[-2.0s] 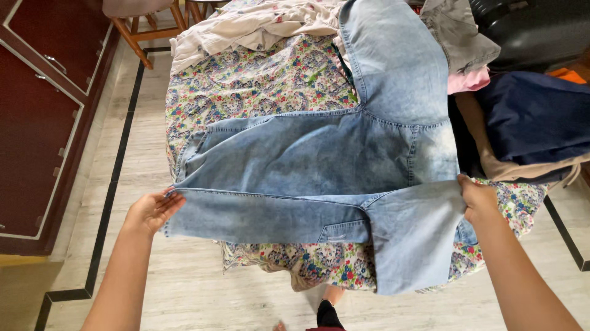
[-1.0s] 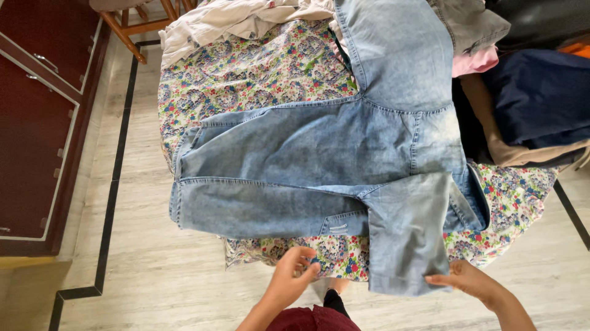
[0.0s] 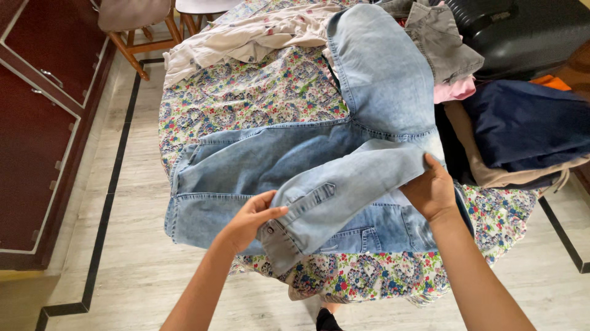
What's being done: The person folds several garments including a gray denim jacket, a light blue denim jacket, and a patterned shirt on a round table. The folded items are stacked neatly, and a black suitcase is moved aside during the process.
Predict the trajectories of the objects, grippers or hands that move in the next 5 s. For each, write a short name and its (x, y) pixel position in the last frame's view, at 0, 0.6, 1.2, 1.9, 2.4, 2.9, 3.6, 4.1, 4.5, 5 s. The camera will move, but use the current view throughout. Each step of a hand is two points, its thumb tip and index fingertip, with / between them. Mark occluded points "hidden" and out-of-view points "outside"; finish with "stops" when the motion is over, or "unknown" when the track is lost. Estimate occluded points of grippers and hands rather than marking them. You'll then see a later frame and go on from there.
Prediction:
light blue denim shirt: (336, 165) (334, 162) (335, 161) (332, 152) (331, 158) (329, 161) (298, 125) (297, 184) (308, 205) (324, 202)
left hand: (288, 214)/(295, 200) (202, 230)/(206, 219) (202, 227)/(202, 220) (197, 214)/(196, 203) (213, 147)/(203, 144) (181, 126)/(177, 116) (179, 120)/(182, 116) (172, 195)/(176, 194) (237, 184)/(240, 180) (377, 189)/(366, 160)
right hand: (427, 154)/(405, 148) (404, 216)/(395, 217) (426, 227)/(424, 222) (421, 211)/(432, 231) (427, 118)/(447, 106) (413, 67)/(436, 67) (419, 40)/(417, 42) (462, 208)/(463, 211) (425, 221)/(430, 218) (410, 242)/(411, 210)

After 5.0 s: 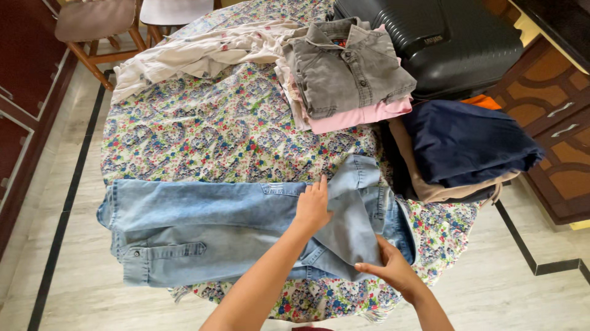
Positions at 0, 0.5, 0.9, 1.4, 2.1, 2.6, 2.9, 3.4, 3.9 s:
light blue denim shirt: (263, 230) (306, 225) (296, 224) (268, 229) (257, 234) (232, 224) (232, 224) (243, 223) (231, 225)
left hand: (332, 211)/(322, 181) (339, 107)/(345, 101) (361, 88)/(369, 79) (226, 187)/(229, 188) (206, 243)/(202, 229) (173, 222)/(165, 199) (201, 240)/(198, 213) (142, 250)/(125, 248) (142, 252)/(141, 239)
right hand: (356, 267)/(361, 233) (361, 209)/(365, 204) (367, 171)/(376, 170) (372, 235)/(363, 217) (355, 224)/(369, 216) (320, 219)/(333, 202) (220, 236)/(223, 209) (215, 241)/(214, 214) (210, 247)/(214, 219)

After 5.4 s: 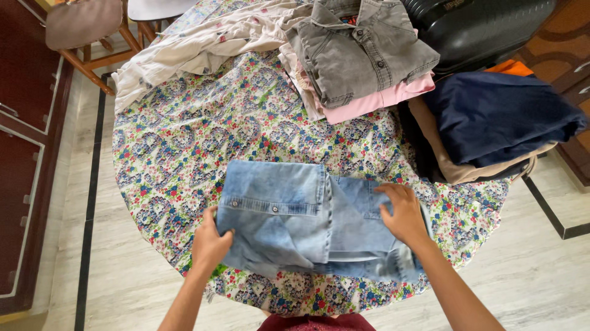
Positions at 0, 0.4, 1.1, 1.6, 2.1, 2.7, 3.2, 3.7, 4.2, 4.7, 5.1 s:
light blue denim shirt: (318, 221) (293, 224) (285, 219) (238, 195) (223, 187) (225, 183) (227, 190) (233, 184) (358, 1) (368, 25) (361, 29)
left hand: (231, 230)/(216, 206) (229, 201)/(210, 178) (333, 302)/(335, 285) (211, 225)/(227, 221) (194, 193)/(177, 189) (223, 200)/(215, 180) (233, 228)/(195, 229) (223, 204)/(201, 193) (328, 53)/(286, 5) (338, 51)/(308, 30) (327, 60)/(314, 37)
right hand: (381, 206)/(376, 189) (369, 213)/(358, 206) (381, 221)/(361, 223) (292, 155)/(287, 155) (246, 139)/(243, 133) (232, 172)/(221, 153) (236, 171)/(258, 140) (250, 168)/(264, 136) outside (344, 46)/(355, 15) (342, 62)/(353, 24)

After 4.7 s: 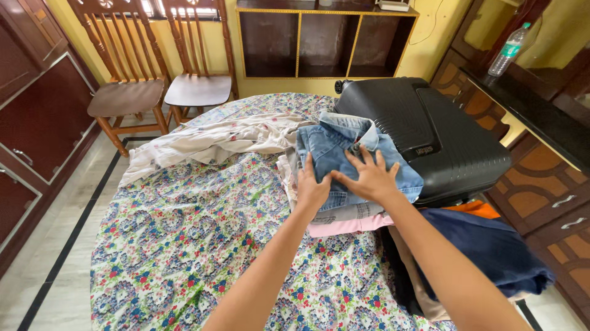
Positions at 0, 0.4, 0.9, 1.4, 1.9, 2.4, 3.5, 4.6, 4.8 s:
light blue denim shirt: (358, 164) (352, 165) (354, 176) (362, 186) (362, 177) (354, 171) stops
cream patterned shirt: (221, 140) (221, 140) (221, 140) (217, 141) (186, 216) (192, 279) outside outside outside
left hand: (331, 176)/(307, 155) (320, 183)/(311, 162) (226, 180)/(224, 168) (216, 174)/(218, 170) (218, 276)/(220, 271) (209, 289)/(205, 257) (174, 303)/(169, 285) outside/(171, 307) (131, 278)/(143, 252)
right hand: (335, 177)/(349, 151) (333, 188)/(347, 157) (333, 184)/(349, 165) (347, 192)/(362, 173) (341, 188)/(358, 169) (322, 198)/(331, 175) (308, 271)/(318, 267) (388, 329)/(383, 301) (414, 272)/(418, 257)

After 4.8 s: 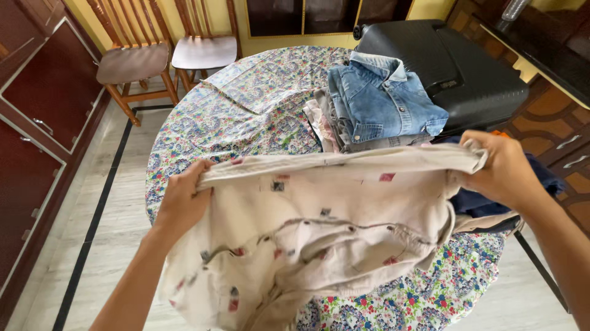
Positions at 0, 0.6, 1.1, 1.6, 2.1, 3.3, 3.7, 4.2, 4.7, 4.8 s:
cream patterned shirt: (309, 230) (334, 109) (315, 216) (293, 265) (299, 271) (305, 261) (305, 274) (299, 232) (304, 245) (304, 246)
right hand: (452, 173)/(456, 159) (483, 87)/(490, 52) (466, 251)/(459, 218) (388, 260)/(384, 245) (338, 238)/(346, 233) (334, 164)/(343, 178) (320, 212)/(325, 192) (315, 73)/(321, 39) (364, 215)/(377, 201) (371, 201)/(377, 199)

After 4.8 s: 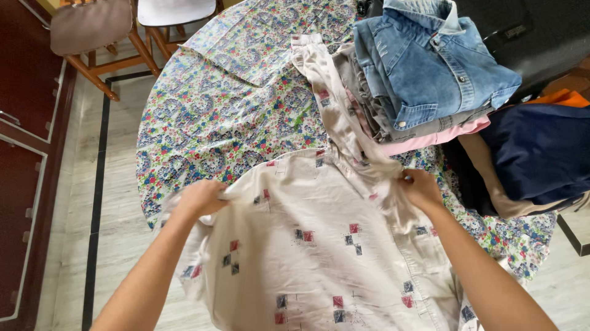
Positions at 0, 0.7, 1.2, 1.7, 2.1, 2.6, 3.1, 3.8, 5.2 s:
cream patterned shirt: (327, 239) (308, 233) (307, 234) (307, 234) (297, 238) (292, 249) (290, 267) (294, 262) (301, 239)
left hand: (228, 204)/(224, 190) (257, 254)/(245, 227) (247, 298)/(220, 275) (256, 312)/(225, 285) (206, 297)/(187, 307) (189, 321)/(187, 312) outside outside (399, 313)/(385, 280)
right hand: (400, 181)/(405, 177) (408, 245)/(420, 220) outside outside outside outside outside (529, 297)/(510, 294) (442, 231)/(416, 225)

